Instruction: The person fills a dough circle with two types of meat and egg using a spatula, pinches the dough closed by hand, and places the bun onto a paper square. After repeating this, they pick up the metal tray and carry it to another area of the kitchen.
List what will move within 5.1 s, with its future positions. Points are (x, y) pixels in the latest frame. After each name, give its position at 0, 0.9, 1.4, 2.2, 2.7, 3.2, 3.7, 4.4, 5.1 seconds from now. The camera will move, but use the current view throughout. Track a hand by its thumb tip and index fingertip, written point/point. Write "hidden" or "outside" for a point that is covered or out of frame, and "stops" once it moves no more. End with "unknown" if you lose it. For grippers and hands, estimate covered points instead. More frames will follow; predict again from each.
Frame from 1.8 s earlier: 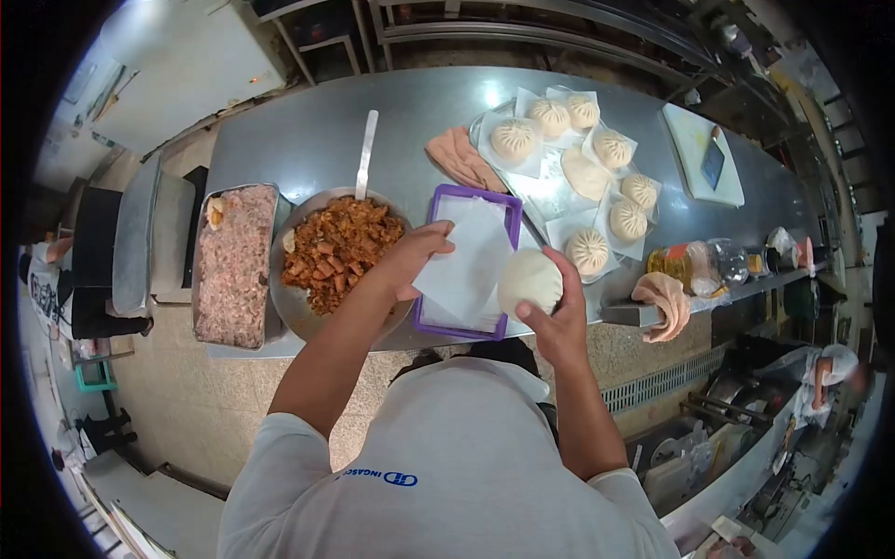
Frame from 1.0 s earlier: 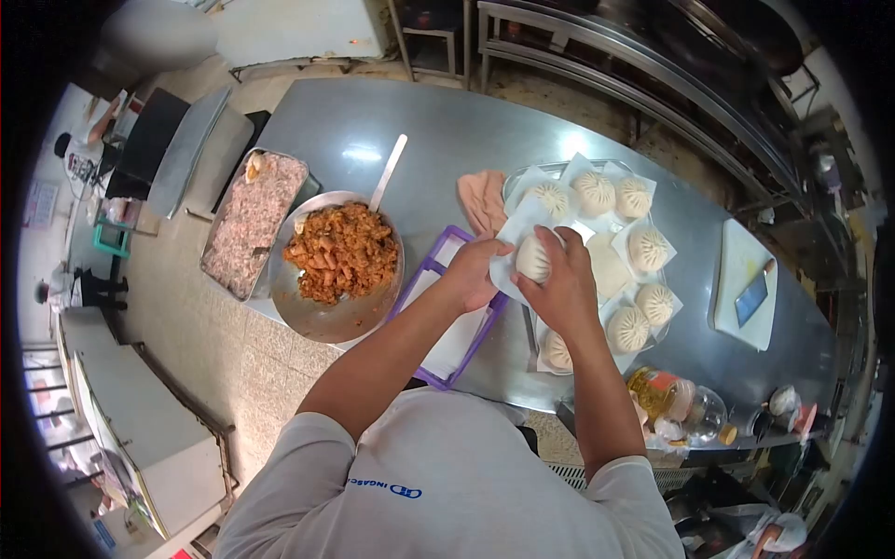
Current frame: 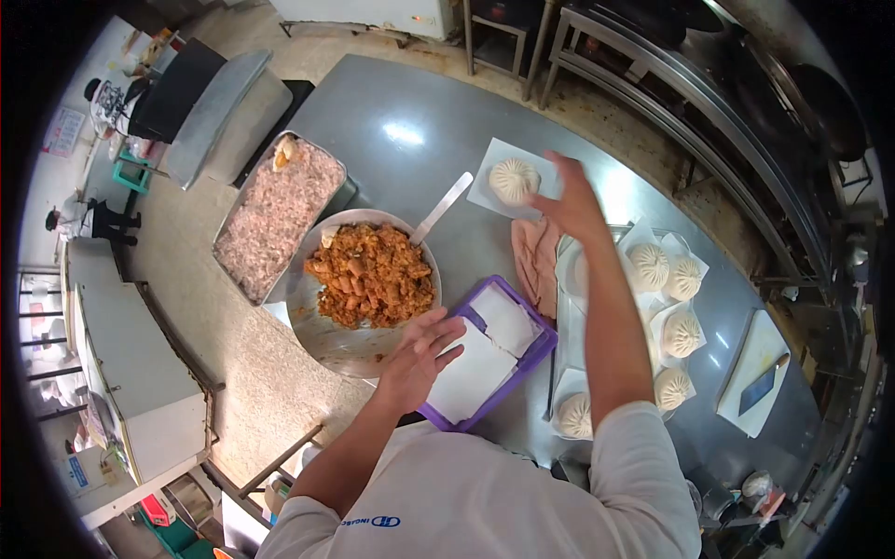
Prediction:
flat dough circle: (639, 343) (633, 340) (637, 344) (533, 383) (364, 397) (220, 356) (236, 362) (309, 390) (311, 388)
metal spatula: (282, 268) (282, 268) (282, 268) (282, 268) (274, 268) (268, 269) (324, 283) (420, 335) (409, 347)
left hand: (420, 338)/(443, 307) (532, 401)/(554, 381) (514, 407)/(535, 387) (487, 329)/(555, 344) (314, 405)/(363, 370) (188, 366)/(210, 336) (199, 354)/(230, 331) (274, 383)/(303, 368) (276, 380)/(310, 365)
right hand: (528, 193)/(549, 150) (642, 315)/(654, 306) (641, 345)/(652, 321) (537, 433)/(531, 418) (463, 412)/(447, 409) (266, 283)/(275, 276) (337, 345)/(342, 333) (446, 370)/(433, 344) (433, 390)/(428, 370)

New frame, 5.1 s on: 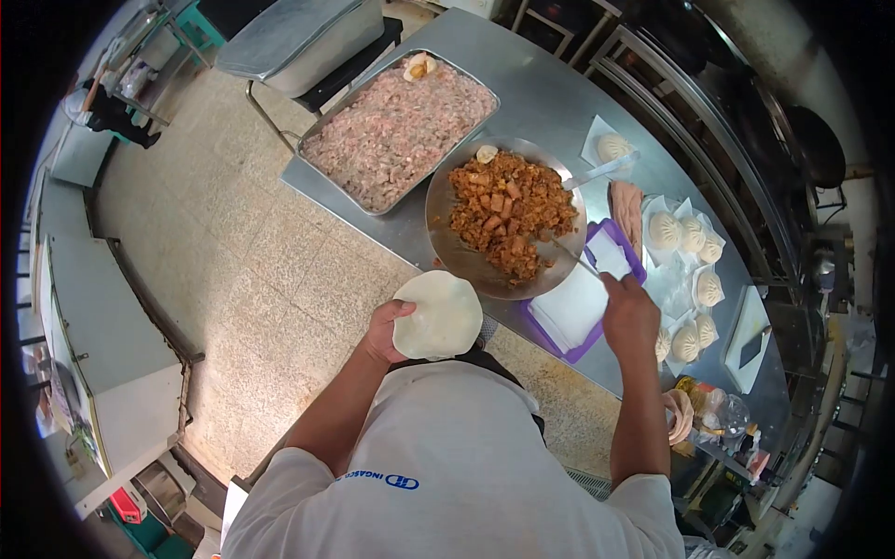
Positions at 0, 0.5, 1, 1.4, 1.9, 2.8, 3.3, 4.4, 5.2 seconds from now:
flat dough circle: (436, 316) (434, 316) (436, 317) (420, 311) (416, 284) (472, 257) (466, 272) (441, 276) (442, 290)
metal spatula: (578, 260) (557, 272) (523, 275) (515, 289) (448, 288) (530, 279) (571, 275) (529, 281) (494, 300)
left hand: (407, 301)/(443, 287) (407, 299)/(444, 286) (407, 302)/(443, 287) (397, 284)/(429, 280) (384, 260)/(417, 245) (458, 239)/(480, 219) (433, 243)/(481, 232) (424, 247)/(455, 246) (407, 259)/(457, 256)
right hand: (615, 291)/(606, 275) (589, 288)/(579, 276) (555, 295)/(544, 280) (542, 302)/(535, 288) (495, 328)/(489, 312) (579, 328)/(573, 307) (604, 325)/(601, 316) (593, 314)/(588, 291) (556, 319)/(544, 301)

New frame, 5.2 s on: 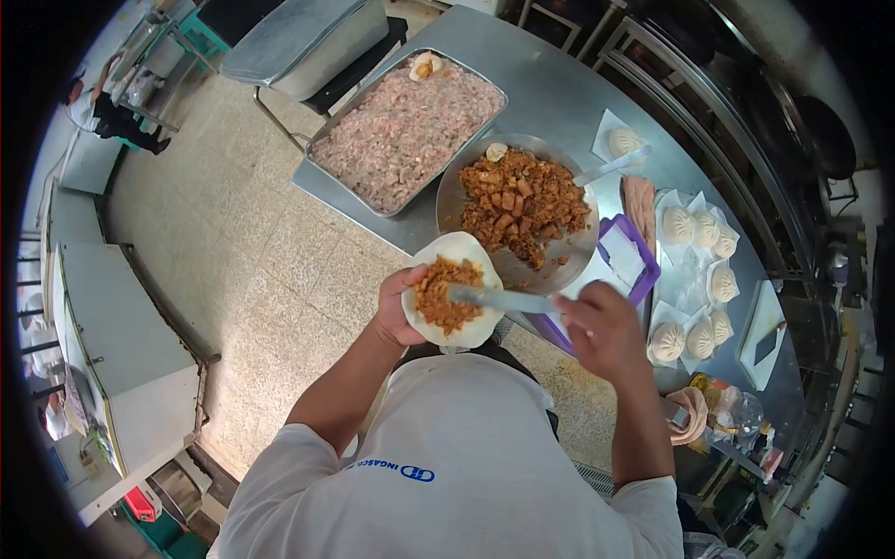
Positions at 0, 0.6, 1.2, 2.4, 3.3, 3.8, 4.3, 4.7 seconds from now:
flat dough circle: (453, 291) (418, 293) (434, 301) (415, 282) (357, 279) (238, 329) (232, 414) (233, 402)
metal spatula: (505, 300) (545, 243) (528, 271) (467, 290) (419, 259) (254, 302) (235, 402) (226, 340)
left hand: (417, 261)/(468, 256) (386, 302)/(420, 267) (418, 310)/(439, 281) (409, 292)/(423, 247) (318, 262)/(365, 238) (206, 330)/(230, 291) (210, 427)/(211, 387) (205, 416)/(214, 370)
right hand: (567, 319)/(555, 301) (583, 263)/(574, 251) (568, 291)/(560, 280) (516, 329)/(509, 308) (481, 299)/(465, 278) (293, 298)/(273, 289) (250, 365)/(232, 367) (256, 324)/(241, 320)

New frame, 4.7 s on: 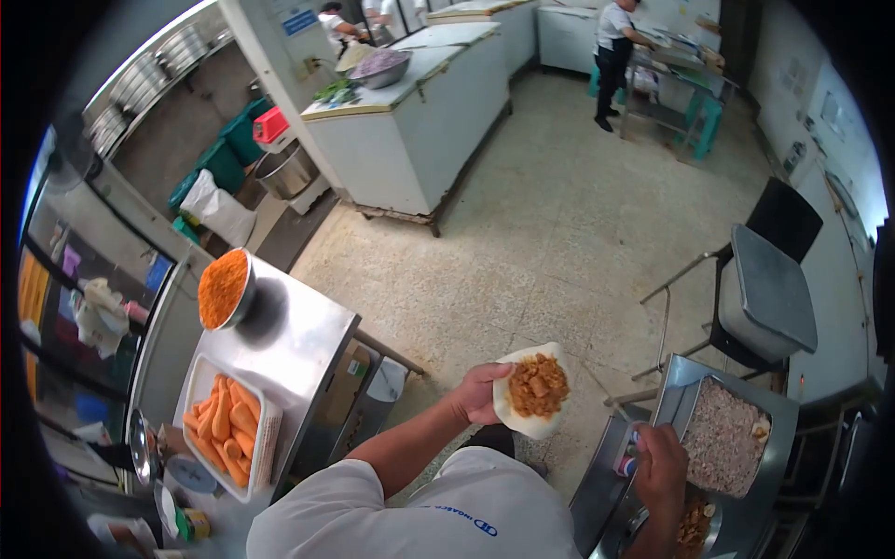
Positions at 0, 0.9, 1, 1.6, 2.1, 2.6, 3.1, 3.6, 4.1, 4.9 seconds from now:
flat dough circle: (531, 390) (646, 373) (644, 384) (658, 424) (656, 422) (641, 401) (653, 414) (656, 435) (685, 398) (678, 394)
metal spatula: (610, 397) (652, 401) (652, 415) (744, 479) (729, 468) (718, 473) (690, 459) (662, 453) (694, 443) (688, 434)
left hand: (508, 354)/(551, 356) (651, 334)/(670, 365) (652, 348)/(669, 377) (662, 390)/(676, 411) (660, 394)/(672, 411) (643, 371)/(658, 390) (663, 389)/(671, 407) (670, 405)/(679, 425) (684, 388)/(696, 385) (675, 384)/(689, 385)
right hand: (639, 440)/(640, 425) (672, 448)/(680, 429) (667, 458)/(675, 442) (735, 512)/(741, 500) (724, 491)/(730, 480) (716, 486)/(724, 476) (695, 477)/(698, 469) (659, 487)/(668, 473) (682, 484)/(695, 469) (685, 486)/(698, 467)

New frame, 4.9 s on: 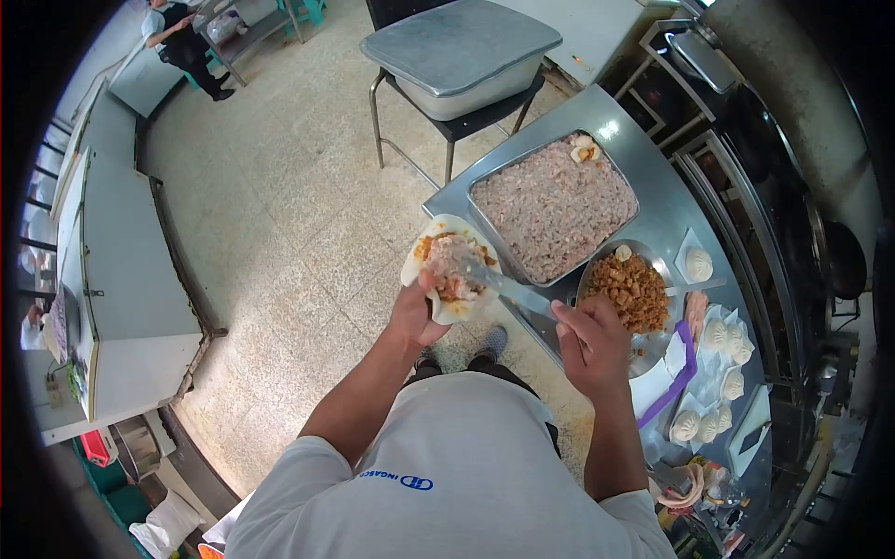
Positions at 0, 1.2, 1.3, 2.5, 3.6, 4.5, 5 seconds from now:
flat dough circle: (450, 268) (467, 296) (469, 295) (491, 295) (502, 244) (548, 235) (622, 308)
metal spatula: (506, 286) (560, 279) (562, 283) (550, 313) (585, 260) (587, 292) (641, 341)
left hand: (432, 274)/(454, 239) (437, 286)/(471, 275) (439, 286)/(474, 276) (471, 279)/(502, 272) (465, 249)/(489, 216) (518, 227)/(558, 217) (612, 300)/(628, 293)
right hand: (565, 323)/(554, 302) (599, 300)/(589, 285) (597, 300)/(588, 288) (608, 331)/(600, 317) (628, 299)/(624, 283) (611, 345)/(614, 328) (654, 376)/(658, 364)

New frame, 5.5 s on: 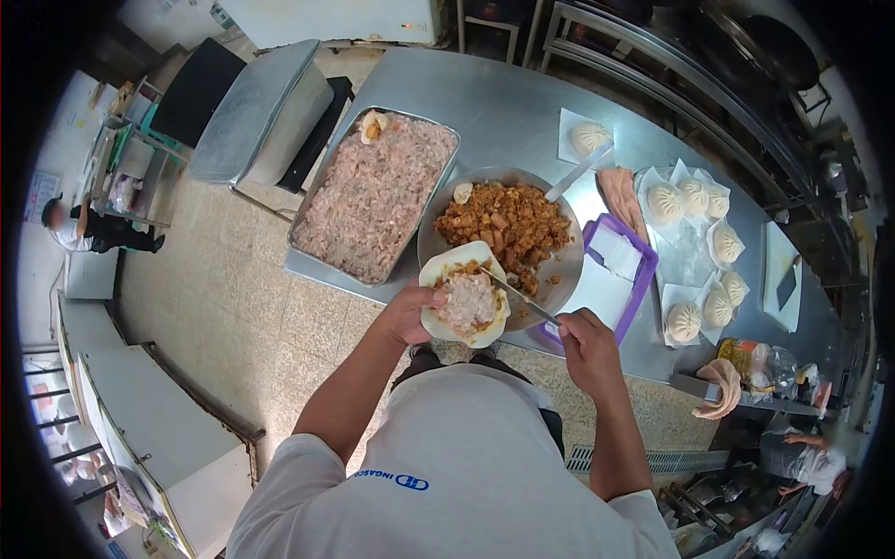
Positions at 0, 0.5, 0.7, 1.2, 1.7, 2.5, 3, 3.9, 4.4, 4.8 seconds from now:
flat dough circle: (464, 295) (427, 292) (416, 299) (375, 295) (369, 290) (394, 253) (352, 272) (319, 289) (362, 305) (406, 313)
metal spatula: (520, 296) (563, 302) (548, 306) (494, 219) (486, 216) (440, 283) (377, 273) (388, 196) (436, 200) (436, 200)
boiled egg piece: (463, 191) (463, 191) (463, 191) (463, 191) (458, 190) (413, 255) (371, 252) (343, 291) (383, 312) (412, 308)
left hand: (441, 292)/(472, 265) (389, 271)/(440, 260) (392, 275)/(436, 270) (342, 280)/(392, 263) (335, 274)/(379, 258) (397, 265)/(403, 225) (330, 276)/(362, 241) (280, 291)/(325, 262) (344, 315)/(365, 279) (412, 327)/(403, 281)
right hand: (567, 327)/(563, 316) (592, 329)/(588, 321) (592, 337)/(590, 333) (529, 241)/(534, 233) (516, 233)/(518, 225) (489, 311)/(487, 294) (444, 313)/(416, 288) (450, 210)/(435, 198) (411, 263)/(364, 273) (437, 274)/(402, 281)

